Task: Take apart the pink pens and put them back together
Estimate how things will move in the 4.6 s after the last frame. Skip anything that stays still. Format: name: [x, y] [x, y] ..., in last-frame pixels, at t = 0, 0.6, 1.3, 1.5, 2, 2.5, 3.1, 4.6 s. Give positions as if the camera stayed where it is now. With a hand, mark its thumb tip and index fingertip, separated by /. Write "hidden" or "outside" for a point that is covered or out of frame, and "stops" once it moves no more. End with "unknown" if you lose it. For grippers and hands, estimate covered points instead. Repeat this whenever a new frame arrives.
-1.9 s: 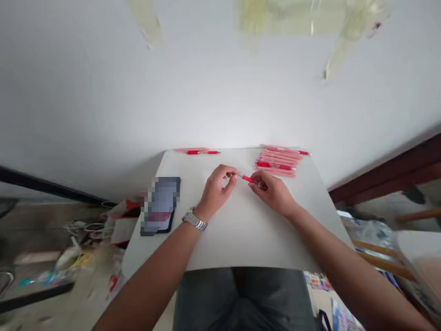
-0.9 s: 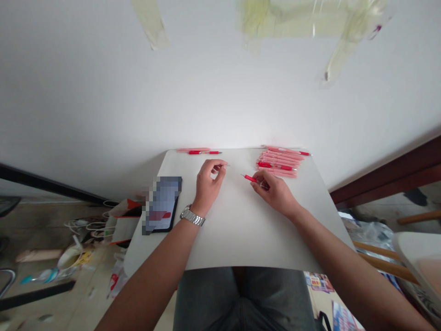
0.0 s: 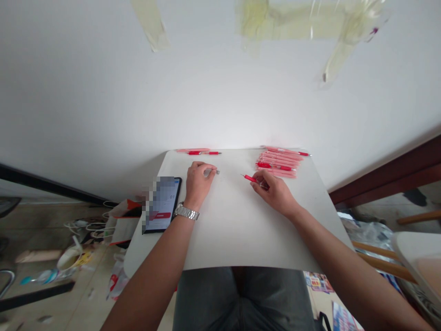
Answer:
red rubber pen grip: [249, 178] [248, 178] [248, 178] [248, 178] [249, 177] [246, 181] [242, 176] [224, 171]
left hand: [213, 171]/[216, 169] [214, 171]/[217, 169] [214, 165]/[217, 162] [221, 166]/[224, 163] [237, 177]/[239, 173] [245, 183]/[246, 179] [242, 180]/[241, 176] [222, 175]/[223, 171]

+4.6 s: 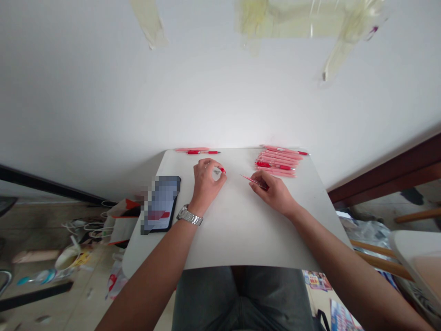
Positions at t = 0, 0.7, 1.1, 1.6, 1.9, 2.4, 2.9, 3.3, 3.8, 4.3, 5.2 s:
red ink refill: hidden hidden hidden hidden hidden hidden [246, 177] [246, 180] [243, 178] [235, 173] [226, 178]
left hand: [222, 174]/[223, 171] [222, 174]/[221, 170] [221, 174]/[221, 170] [219, 173]/[220, 170] [220, 173]/[219, 168] [224, 167]/[221, 163] [241, 179]/[238, 174] [242, 179]/[240, 177] [239, 176]/[236, 176] [225, 167]/[223, 168] [218, 162]/[214, 162]

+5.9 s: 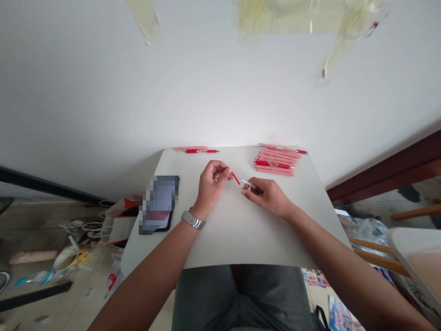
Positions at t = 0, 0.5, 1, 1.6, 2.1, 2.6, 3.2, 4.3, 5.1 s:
clear pen barrel: [248, 184] [250, 180] [252, 184] [253, 179] [252, 177] [252, 177] [252, 177] [242, 178] [241, 179]
pen top with red clip: [257, 189] [258, 186] [257, 188] [261, 183] [261, 183] [260, 183] [261, 183] [254, 184] [250, 182]
red ink refill: [236, 179] [239, 174] [239, 176] [234, 189] [236, 192] [230, 177] hidden hidden hidden
left hand: [233, 169]/[226, 169] [236, 172]/[230, 172] [216, 163]/[215, 165] [233, 175]/[233, 176] [238, 190]/[242, 190] [238, 186]/[243, 186] [239, 183]/[243, 183] [245, 180]/[243, 177] [242, 177]/[240, 177]
right hand: [243, 192]/[247, 193] [246, 187]/[255, 191] [248, 187]/[254, 192] [250, 180]/[259, 188] [251, 180]/[261, 188] [250, 180]/[261, 189] [251, 180]/[261, 188] [249, 184]/[241, 181] [250, 183]/[243, 183]

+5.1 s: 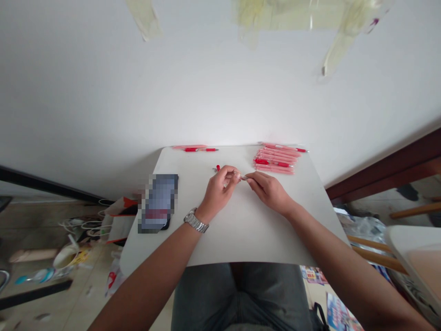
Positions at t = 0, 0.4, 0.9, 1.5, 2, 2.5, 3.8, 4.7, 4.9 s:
clear pen barrel: [240, 177] [241, 179] [240, 179] [239, 183] [239, 182] [240, 183] [240, 188] [237, 184] [241, 178]
pen top with red clip: [249, 180] [249, 181] [248, 181] [247, 186] hidden hidden hidden hidden [254, 189]
left hand: [241, 176]/[239, 175] [242, 177]/[244, 175] [242, 176]/[243, 177] [240, 178]/[235, 186] [239, 175]/[228, 189] [240, 174]/[229, 189] [239, 178]/[230, 191] [234, 172]/[229, 188] [240, 177]/[242, 179]
right hand: [249, 181]/[242, 182] [250, 181]/[244, 185] [248, 182]/[245, 185] [247, 187]/[243, 191] [245, 188]/[245, 190] [246, 188]/[248, 189] [247, 187]/[251, 204] [245, 184]/[247, 199] [249, 180]/[252, 197]

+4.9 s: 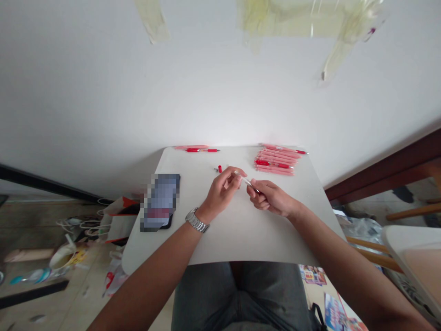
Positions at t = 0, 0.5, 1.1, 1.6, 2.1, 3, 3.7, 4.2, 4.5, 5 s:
clear pen barrel: [243, 178] [245, 176] [238, 179] [228, 187] [225, 186] [240, 171] [239, 174] [239, 176] [238, 176] [235, 174]
pen top with red clip: [255, 188] [256, 181] [255, 192] [242, 196] [243, 196] [254, 178] [254, 178] [254, 180] [253, 180] [259, 184]
left hand: [242, 177]/[244, 179] [240, 175]/[243, 171] [224, 160]/[241, 167] [217, 150]/[211, 170] [211, 156]/[207, 172] [235, 167]/[238, 161] [238, 172]/[237, 171] [237, 174]/[237, 174] [239, 176]/[240, 171] [235, 173]/[237, 170]
right hand: [250, 180]/[254, 197] [257, 177]/[249, 186] [248, 183]/[253, 197] [237, 190]/[244, 204] [233, 197]/[235, 196] [250, 179]/[252, 182] [251, 181]/[246, 178] [250, 183]/[245, 179] [251, 182]/[246, 183] [251, 185]/[252, 180]

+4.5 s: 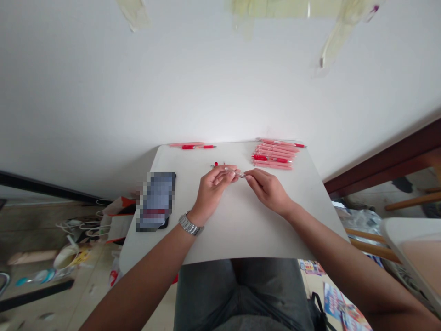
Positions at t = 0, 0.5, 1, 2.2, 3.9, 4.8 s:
clear pen barrel: [234, 173] [231, 172] [232, 178] [200, 163] [208, 165] [233, 180]
pen top with red clip: [250, 177] [256, 181] [256, 185] [241, 173] [251, 173] [249, 183]
left hand: [235, 174]/[236, 168] [231, 170]/[232, 167] [241, 180]/[239, 168] [196, 160]/[200, 164] [214, 163]/[215, 170] [239, 181]/[241, 179]
right hand: [247, 179]/[242, 180] [248, 182]/[249, 177] [242, 193]/[240, 170] [234, 180]/[230, 166] [244, 174]/[248, 178] [240, 185]/[239, 184]

